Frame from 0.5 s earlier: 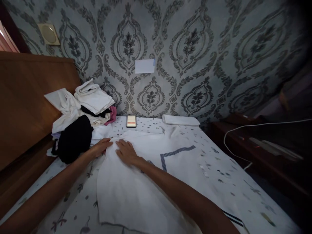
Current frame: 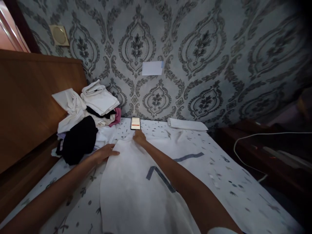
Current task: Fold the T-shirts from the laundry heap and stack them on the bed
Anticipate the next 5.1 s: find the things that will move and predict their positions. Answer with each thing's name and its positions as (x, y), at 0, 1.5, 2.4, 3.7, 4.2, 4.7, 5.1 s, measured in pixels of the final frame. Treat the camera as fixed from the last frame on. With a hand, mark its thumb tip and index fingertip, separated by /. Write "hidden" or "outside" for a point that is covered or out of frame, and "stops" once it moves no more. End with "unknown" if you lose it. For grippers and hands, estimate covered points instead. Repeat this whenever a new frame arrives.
white T-shirt with dark stripes: (156, 181) (160, 191) (159, 188) (165, 191) (161, 194) (156, 188) (163, 190)
right hand: (135, 137)/(133, 134) outside (156, 155)/(155, 148) (117, 187)/(118, 194) outside outside (253, 233)/outside

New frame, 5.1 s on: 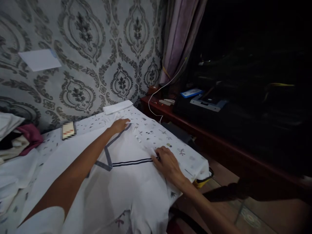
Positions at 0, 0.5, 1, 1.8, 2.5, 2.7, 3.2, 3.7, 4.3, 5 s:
white T-shirt with dark stripes: (105, 174) (111, 170) (110, 163) (103, 172) (110, 170) (109, 172) (105, 175) (104, 178) (105, 189) (105, 188)
left hand: (126, 125)/(129, 123) (130, 123)/(132, 121) (142, 153)/(143, 143) (147, 181)/(151, 162) (74, 139)/(78, 136) (75, 138)/(77, 137) (65, 158)/(69, 159) (60, 166)/(67, 164) (109, 167)/(111, 164) (100, 166)/(103, 163)
right hand: (153, 155)/(155, 157) (159, 153)/(158, 155) (169, 187)/(168, 170) unknown

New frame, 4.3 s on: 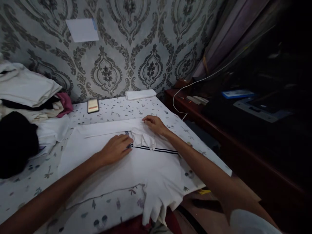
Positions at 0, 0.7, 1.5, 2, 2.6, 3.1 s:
white T-shirt with dark stripes: (122, 162) (123, 162) (126, 157) (124, 157) (122, 158) (120, 158)
left hand: (129, 146)/(130, 144) (121, 143)/(124, 141) (123, 130)/(125, 128) (98, 127)/(93, 121) (91, 128)/(85, 121) (92, 135)/(90, 126)
right hand: (145, 122)/(142, 122) (146, 129)/(143, 127) (146, 126)/(144, 128) (139, 121)/(143, 115) (139, 122)/(142, 116) (162, 149)/(158, 138)

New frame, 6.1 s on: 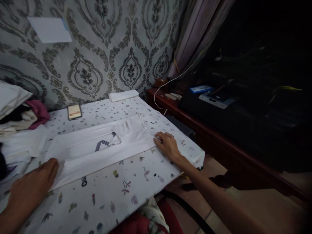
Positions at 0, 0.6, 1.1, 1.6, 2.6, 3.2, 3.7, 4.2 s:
left hand: (57, 165)/(58, 166) (131, 121)/(129, 121) (128, 118)/(127, 119) (117, 128)/(115, 127) (60, 171)/(58, 157) (39, 194)/(56, 188) (91, 152)/(87, 140) (85, 140)/(82, 134)
right hand: (155, 138)/(154, 137) (156, 138)/(155, 137) (158, 139)/(155, 136) (131, 130)/(127, 127) (116, 135)/(117, 128) (117, 135)/(116, 129) (117, 135)/(115, 129) (133, 132)/(131, 126)

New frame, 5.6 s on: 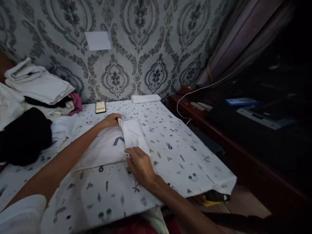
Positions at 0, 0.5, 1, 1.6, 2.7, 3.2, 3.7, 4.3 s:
white T-shirt with dark stripes: (116, 143) (114, 144) (112, 145) (109, 141) (112, 141) (113, 142) (114, 143) (117, 143)
left hand: (119, 123)/(120, 123) (112, 124)/(116, 125) (126, 132)/(127, 124) (130, 144)/(127, 129) (120, 154)/(121, 129) (123, 129)/(124, 125) (136, 128)/(136, 122) (133, 124)/(135, 122)
right hand: (131, 157)/(123, 152) (126, 157)/(118, 153) (128, 154)/(122, 153) (125, 147)/(129, 135) (139, 146)/(143, 147) (136, 142)/(138, 136) (124, 151)/(128, 139) (142, 150)/(145, 154)

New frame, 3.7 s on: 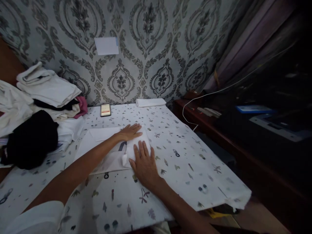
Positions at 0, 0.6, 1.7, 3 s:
white T-shirt with dark stripes: (119, 148) (122, 148) (112, 147) (107, 146)
left hand: (142, 134)/(142, 127) (138, 129)/(140, 127) (107, 128)/(108, 126) (108, 140)/(112, 135)
right hand: (130, 158)/(133, 145) (149, 158)/(152, 162) (111, 164)/(105, 166) (92, 170)/(91, 168)

